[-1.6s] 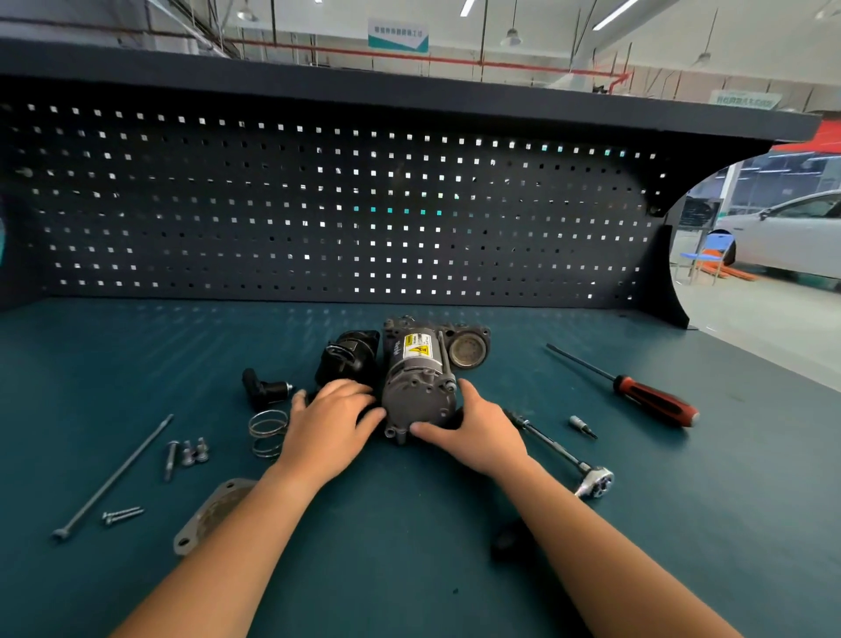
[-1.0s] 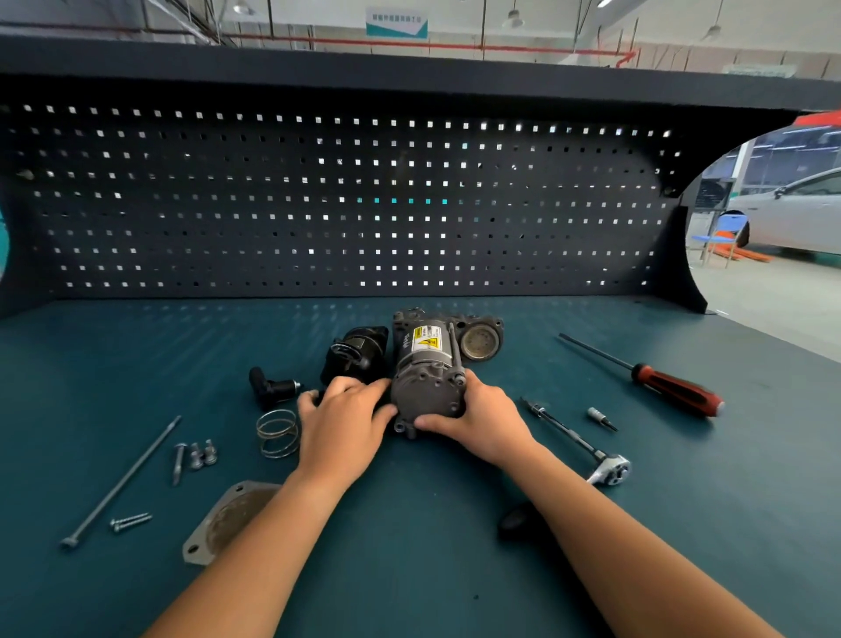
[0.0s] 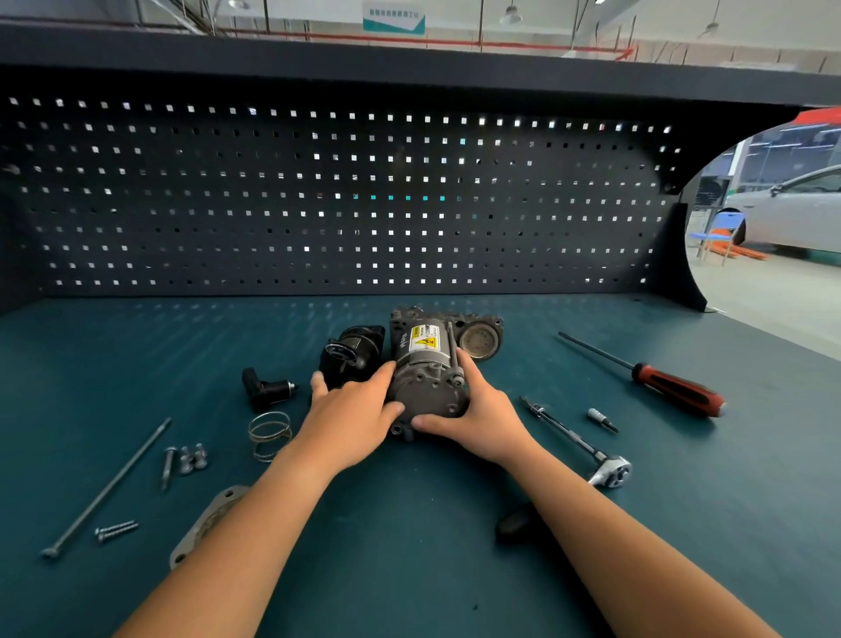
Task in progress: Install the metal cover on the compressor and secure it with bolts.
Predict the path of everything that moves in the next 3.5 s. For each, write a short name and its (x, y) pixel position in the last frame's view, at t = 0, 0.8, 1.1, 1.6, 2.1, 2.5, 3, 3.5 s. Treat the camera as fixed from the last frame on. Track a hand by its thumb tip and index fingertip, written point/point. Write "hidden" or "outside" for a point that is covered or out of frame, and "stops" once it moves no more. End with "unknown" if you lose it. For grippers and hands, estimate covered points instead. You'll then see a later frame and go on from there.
gray metal compressor with yellow warning label: (428, 367) (449, 372) (450, 371) (450, 372) (452, 376) (467, 382) stops
black-handled ratchet wrench with extension: (598, 478) (598, 478) (598, 478) (598, 478) (598, 478) (622, 505) (685, 531) outside
left hand: (399, 390)/(389, 345) (442, 443)/(430, 341) (442, 436)/(443, 337) (444, 431)/(438, 338) (446, 427)/(431, 339) (563, 544)/(526, 490) (484, 493)/(475, 451) (512, 565)/(493, 538)
right hand: (410, 421)/(453, 342) (436, 439)/(457, 368) (439, 443)/(457, 364) (439, 434)/(470, 360) (456, 444)/(486, 378) (575, 433)/(606, 449) (560, 377)/(545, 390) (474, 439)/(453, 455)

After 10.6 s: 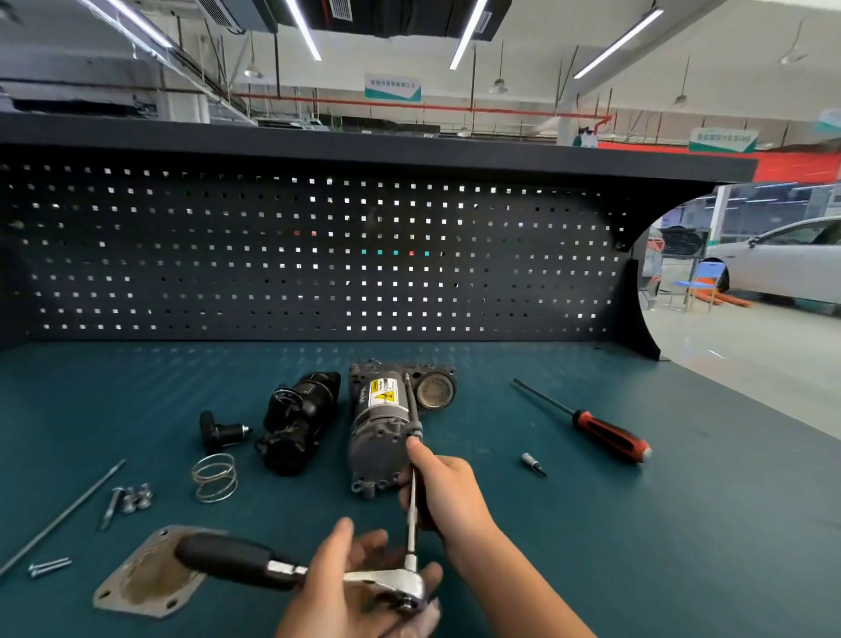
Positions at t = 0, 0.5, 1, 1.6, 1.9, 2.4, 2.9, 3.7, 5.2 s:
black-handled ratchet wrench with extension: (352, 578) (425, 535) (374, 567) (432, 545) (343, 570) (417, 555) (456, 565) (461, 550) (311, 548)
left hand: (344, 511)/(389, 549) (451, 497)/(448, 460) (438, 544)/(427, 553) (465, 518)/(426, 493) (423, 533)/(445, 533) (451, 539)/(435, 478) (455, 564)/(425, 465) (461, 550)/(450, 493) (378, 490)/(441, 513)
right hand: (403, 440)/(401, 487) (392, 440)/(428, 501) (405, 441)/(396, 486) (399, 451)/(430, 499) (404, 440)/(392, 478) (391, 441)/(426, 497) (400, 441)/(406, 491) (390, 440)/(432, 487) (406, 435)/(397, 482)

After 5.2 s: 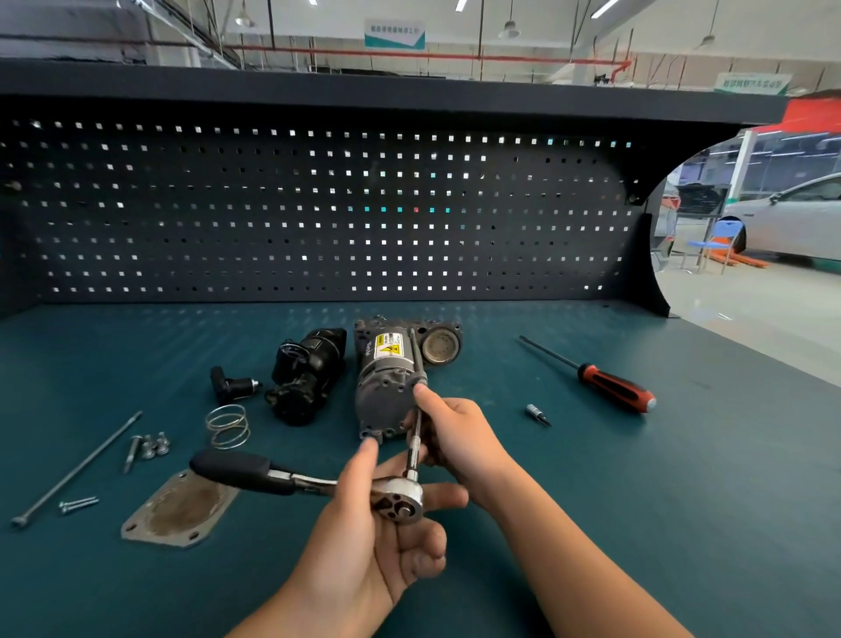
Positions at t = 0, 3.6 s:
black-handled ratchet wrench with extension: (322, 485) (400, 468)
left hand: (384, 432)/(446, 453) (428, 470)/(431, 469)

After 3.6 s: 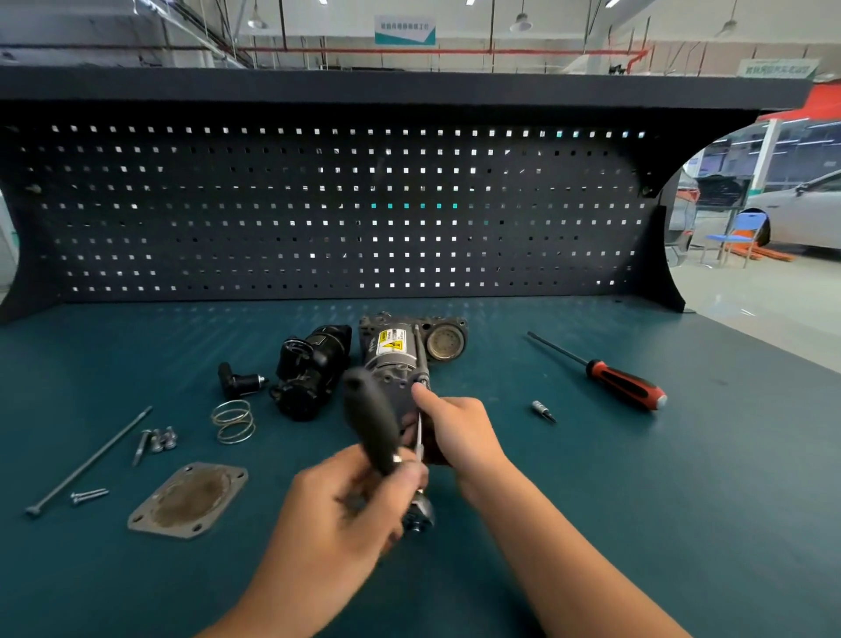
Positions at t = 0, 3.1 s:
black-handled ratchet wrench with extension: (397, 463) (351, 485)
left hand: (420, 465)/(426, 465) (352, 458)/(377, 471)

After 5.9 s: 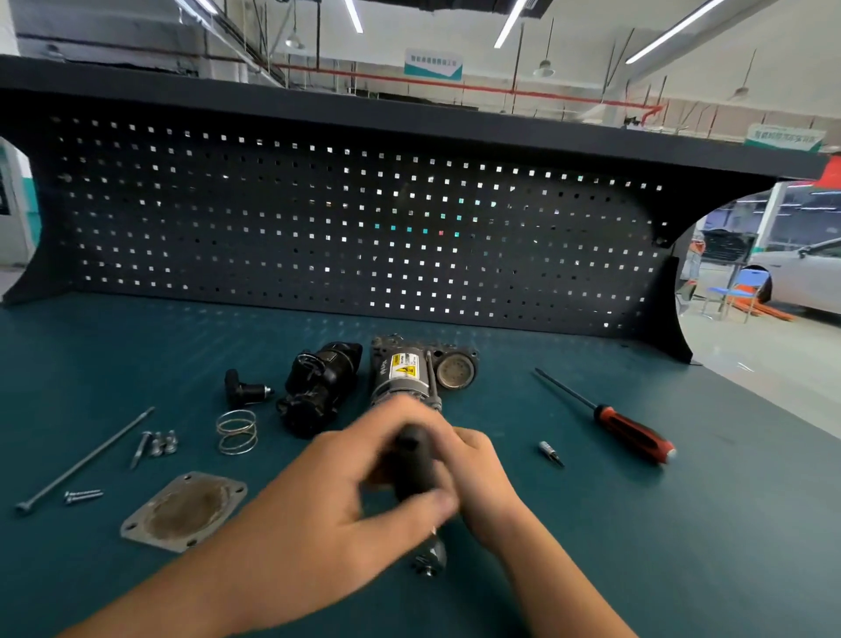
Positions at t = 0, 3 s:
black-handled ratchet wrench with extension: (418, 489) (389, 488)
left hand: (459, 504)/(458, 460) (401, 444)/(393, 433)
right hand: (420, 416)/(411, 451) (336, 395)/(327, 435)

